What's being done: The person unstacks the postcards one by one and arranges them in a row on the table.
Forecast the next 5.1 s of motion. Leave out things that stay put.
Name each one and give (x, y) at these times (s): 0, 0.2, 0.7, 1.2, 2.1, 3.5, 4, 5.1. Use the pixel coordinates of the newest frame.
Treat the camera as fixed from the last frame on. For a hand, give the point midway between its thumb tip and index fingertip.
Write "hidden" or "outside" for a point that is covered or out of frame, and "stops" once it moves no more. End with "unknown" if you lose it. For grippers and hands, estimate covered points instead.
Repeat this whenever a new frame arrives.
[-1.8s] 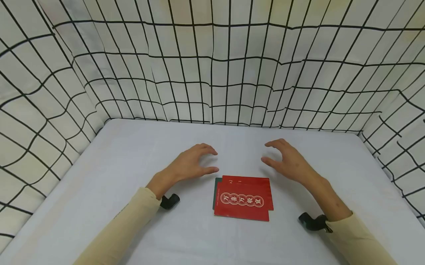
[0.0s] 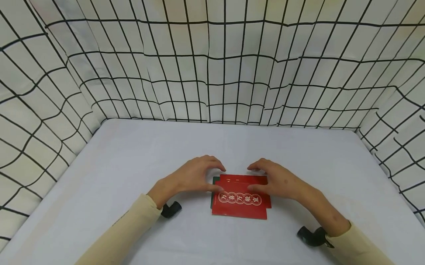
red postcard with characters in linked circles: (240, 199) (240, 199) (239, 199) (240, 199) (237, 196) (233, 175) (230, 168) (225, 162)
left hand: (216, 182) (216, 184) (217, 186) (219, 189) (220, 191) (218, 179) (215, 173) (209, 166)
right hand: (240, 180) (239, 184) (238, 193) (239, 197) (240, 196) (237, 178) (239, 167) (233, 160)

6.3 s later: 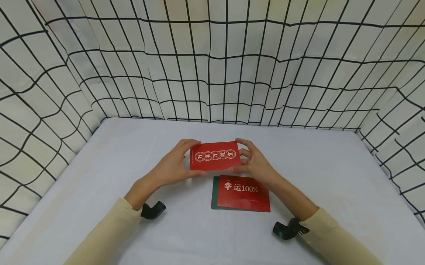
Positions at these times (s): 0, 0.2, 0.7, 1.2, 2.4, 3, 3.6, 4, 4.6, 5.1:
red postcard with characters in linked circles: (215, 156) (213, 156) (207, 154) (201, 147) (188, 142) (184, 142) (178, 141) (173, 140) (167, 140) (160, 141)
left hand: (195, 158) (192, 158) (186, 154) (176, 147) (164, 143) (159, 142) (154, 141) (150, 139) (145, 139) (137, 141)
right hand: (224, 153) (222, 152) (220, 148) (214, 144) (201, 142) (196, 145) (189, 146) (185, 147) (177, 147) (169, 151)

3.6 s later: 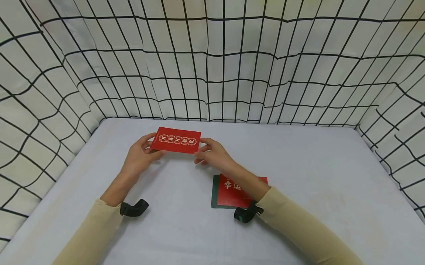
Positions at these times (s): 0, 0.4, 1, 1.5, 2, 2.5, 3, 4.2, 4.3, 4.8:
red postcard with characters in linked circles: (177, 141) (172, 140) (166, 140) (159, 141) (155, 142) (150, 140) (145, 140) (132, 141) (131, 141) (128, 143)
left hand: (153, 141) (149, 139) (144, 140) (136, 141) (133, 142) (127, 141) (123, 141) (109, 142) (109, 142) (105, 144)
right hand: (188, 146) (184, 147) (176, 147) (168, 151) (165, 150) (159, 150) (155, 152) (141, 152) stops

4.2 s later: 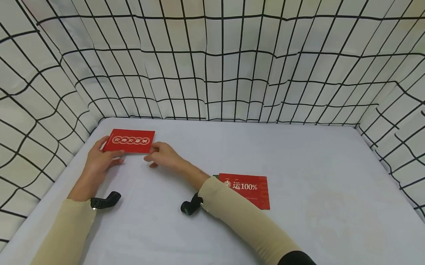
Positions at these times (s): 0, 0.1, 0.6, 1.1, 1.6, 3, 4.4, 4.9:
left hand: (107, 142) (107, 142) (103, 144) (103, 145) (102, 147) (142, 140) (190, 159) (197, 165)
right hand: (141, 152) (141, 151) (140, 151) (138, 153) (139, 155) (161, 157) (210, 155) (220, 160)

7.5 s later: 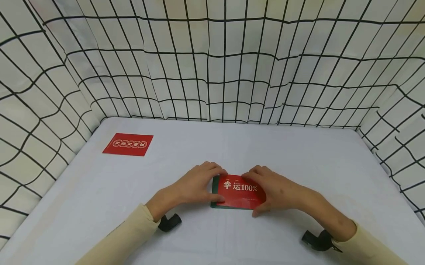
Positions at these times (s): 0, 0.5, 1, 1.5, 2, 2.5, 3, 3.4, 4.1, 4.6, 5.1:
red postcard reading 幸运100%: (243, 191) (242, 192) (242, 190) (239, 185) (235, 180) (232, 176) (228, 173) (226, 168) (221, 161) (219, 158) (216, 153)
left hand: (218, 187) (218, 191) (218, 189) (218, 186) (216, 180) (212, 177) (209, 173) (206, 168) (202, 163) (200, 161) (194, 153)
right hand: (238, 195) (238, 195) (238, 193) (236, 189) (233, 185) (230, 182) (231, 178) (231, 172) (232, 155) (231, 152) (229, 149)

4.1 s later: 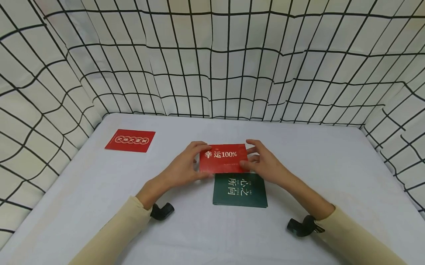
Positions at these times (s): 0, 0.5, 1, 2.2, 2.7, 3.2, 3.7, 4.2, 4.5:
red postcard reading 幸运100%: (224, 158) (221, 155) (218, 150) (208, 145) (204, 144) (200, 141) (195, 140) (192, 140) (189, 141)
left hand: (204, 161) (202, 158) (196, 150) (185, 145) (180, 145) (178, 141) (171, 142) (169, 143) (166, 143)
right hand: (234, 153) (234, 150) (231, 146) (222, 145) (217, 144) (212, 145) (207, 144) (203, 145) (200, 146)

